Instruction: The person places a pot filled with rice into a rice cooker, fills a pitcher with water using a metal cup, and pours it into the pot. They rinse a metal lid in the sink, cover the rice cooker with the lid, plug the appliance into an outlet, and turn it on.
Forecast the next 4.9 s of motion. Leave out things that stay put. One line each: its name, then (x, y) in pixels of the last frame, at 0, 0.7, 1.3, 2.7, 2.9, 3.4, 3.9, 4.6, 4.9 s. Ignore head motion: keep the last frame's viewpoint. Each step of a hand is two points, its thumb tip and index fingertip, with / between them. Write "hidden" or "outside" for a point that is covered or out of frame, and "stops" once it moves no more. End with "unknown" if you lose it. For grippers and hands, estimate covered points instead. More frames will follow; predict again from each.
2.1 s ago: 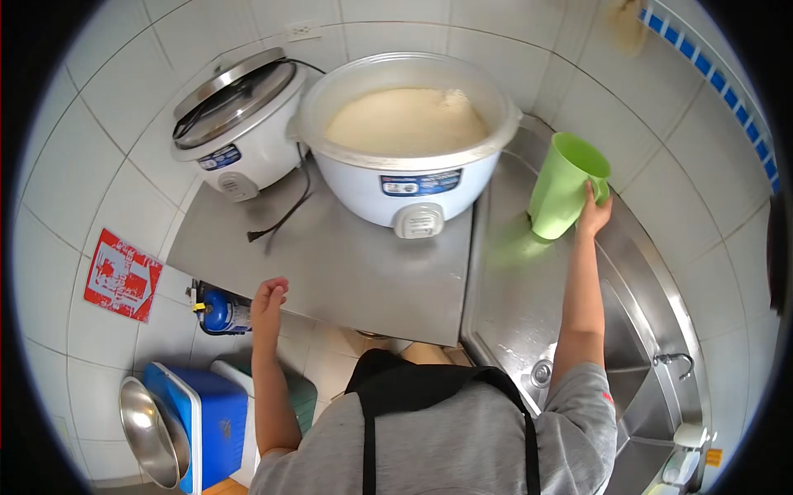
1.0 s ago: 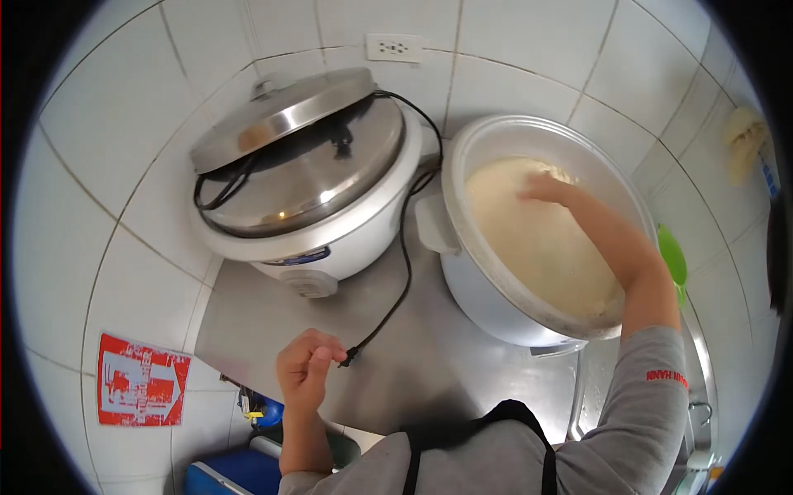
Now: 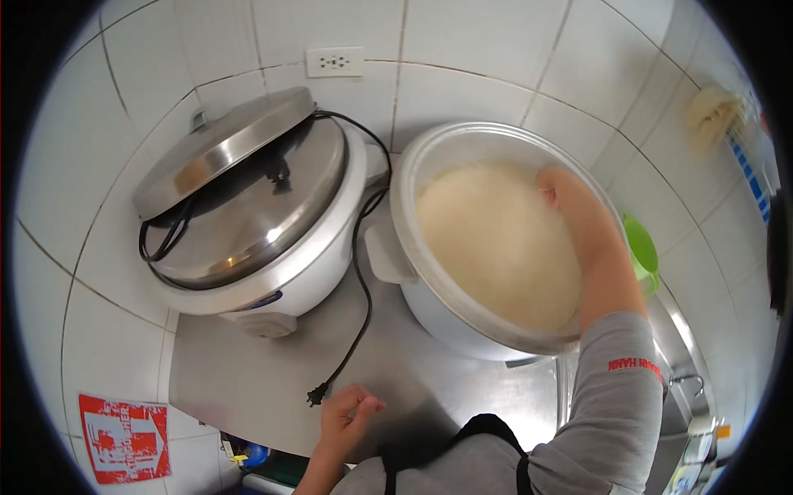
large metal lid with gray handle: (223, 148) (223, 148) (223, 148) (239, 134) (224, 141) (187, 150) (485, 234) (454, 299) (244, 315)
left hand: (373, 399)/(378, 407) (400, 412)/(402, 418) (399, 411)/(400, 417) (203, 110)/(215, 102) (195, 109)/(201, 109) (160, 79)/(163, 55) (561, 81)/(479, 12) (537, 216)/(474, 80) (254, 294)/(176, 218)
right hand: (543, 190)/(548, 192) (451, 301)/(441, 292) (570, 290)/(584, 279) (475, 203)/(485, 195) (443, 237)/(447, 220) (548, 305)/(531, 295) (579, 262)/(582, 251) (520, 316)/(507, 310) (466, 256)/(461, 246)

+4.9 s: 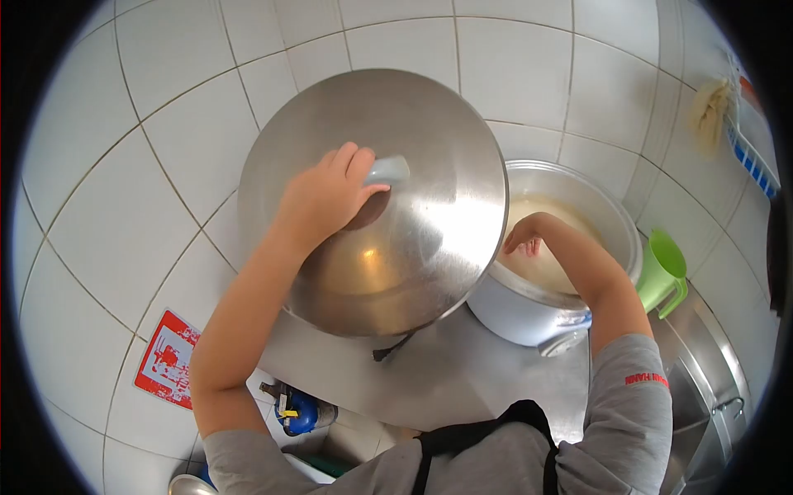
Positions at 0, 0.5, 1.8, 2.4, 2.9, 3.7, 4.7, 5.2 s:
large metal lid with gray handle: (373, 200) (399, 161) (548, 160) (419, 179) (691, 258) hidden hidden hidden
left hand: (382, 186)/(363, 159) (382, 110)/(369, 98) (579, 78)/(541, 58) (368, 76)/(338, 64) (760, 265)/(737, 198) unknown
right hand: (506, 254)/(505, 251) (559, 239)/(558, 228) (581, 293)/(586, 293) (559, 239)/(556, 225) unknown

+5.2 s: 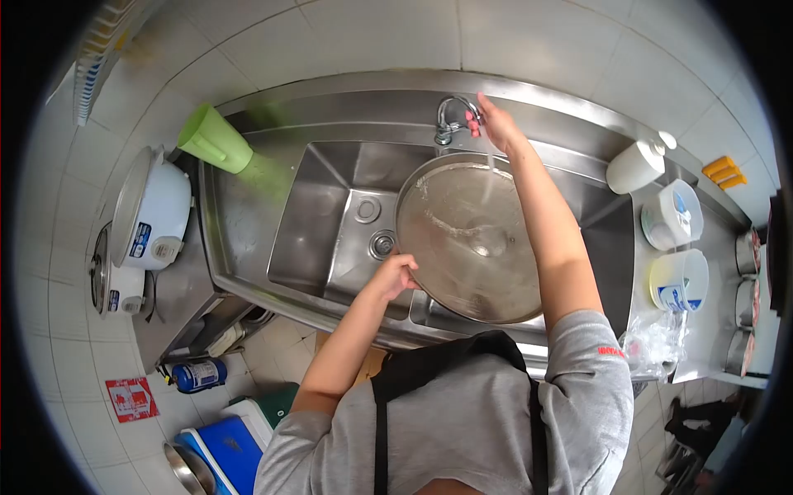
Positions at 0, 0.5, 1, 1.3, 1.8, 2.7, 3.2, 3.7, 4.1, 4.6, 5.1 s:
large metal lid with gray handle: (478, 238) (513, 224) (517, 221) (521, 223) (551, 224) (496, 257) (499, 248) (533, 224) (510, 225) (480, 239) (494, 230)
left hand: (414, 264)/(426, 251) (454, 229)/(453, 203) (503, 177)/(506, 167) (509, 164)/(516, 157) (491, 182)/(489, 182) (470, 213)/(460, 192) (507, 194)/(503, 183) (503, 145)/(497, 156) (502, 181)/(488, 198) (457, 194)/(456, 206) (484, 192)/(486, 188)
right hand: (473, 96)/(464, 113) (477, 153)/(475, 159) (517, 172)/(509, 157) (542, 176)/(533, 164) (581, 174)/(564, 156) (476, 177)/(481, 188) (513, 216)/(509, 214) (603, 210)/(596, 218) (533, 158)/(531, 159) (488, 182)/(486, 184) (480, 135)/(474, 132)

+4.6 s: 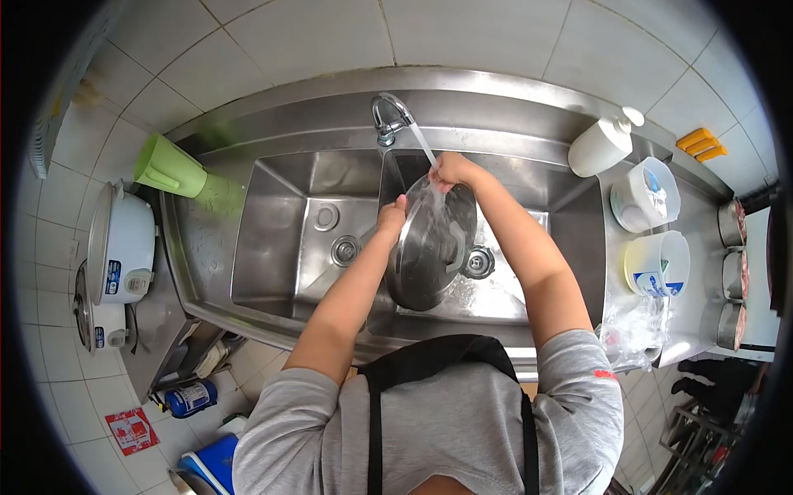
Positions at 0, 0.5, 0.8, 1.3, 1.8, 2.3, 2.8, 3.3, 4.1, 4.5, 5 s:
large metal lid with gray handle: (432, 241) (445, 229) (440, 240) (448, 249) (393, 282) (260, 285) (178, 267) (152, 244) (89, 266) (92, 262) (70, 307)
left hand: (404, 197)/(406, 209) (432, 192)/(434, 187) (439, 205)/(436, 208) (433, 217)/(437, 227) (299, 210)/(326, 220) (205, 338)/(207, 333) (259, 433)/(264, 435) (247, 433)/(253, 435) (152, 399)/(153, 399) (140, 374)/(137, 373) (136, 360)/(133, 358)
right hand: (433, 182)/(431, 184) (422, 133)/(415, 130) (414, 91)/(412, 93) (500, 134)/(488, 135) (486, 268)/(483, 255) (333, 260)/(333, 242) (191, 239)/(196, 221) (143, 206)/(146, 189) (75, 256)/(78, 245) (78, 251)/(81, 238) (130, 346)/(126, 343)

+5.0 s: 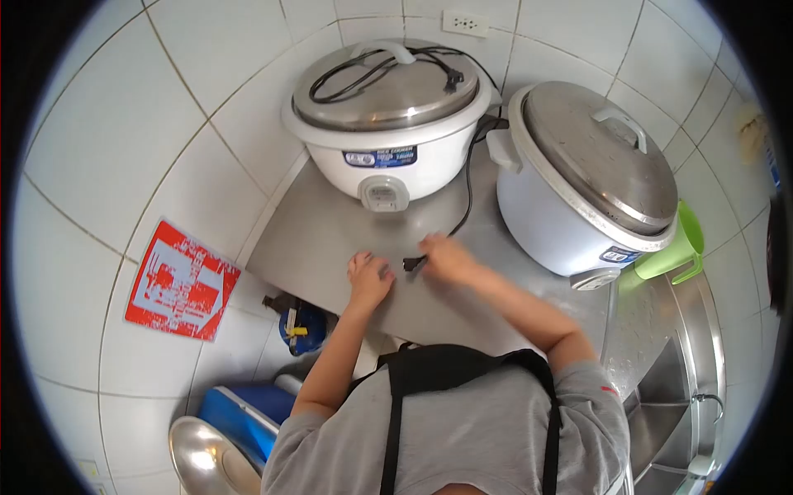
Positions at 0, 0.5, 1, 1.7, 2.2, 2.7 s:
black power cord with plug: (414, 262) (507, 35) (496, 23) (473, 24) (469, 26) (498, 32)
left hand: (390, 274)/(385, 263) (374, 255)/(370, 245) (345, 244)/(343, 236) (343, 232)/(343, 225) (356, 222)/(358, 219) (477, 273)/(478, 269)
right hand: (432, 263)/(427, 248) (478, 55)/(489, 69) outside (468, 24)/(479, 27) (464, 27)/(473, 29) (615, 47)/(624, 45)

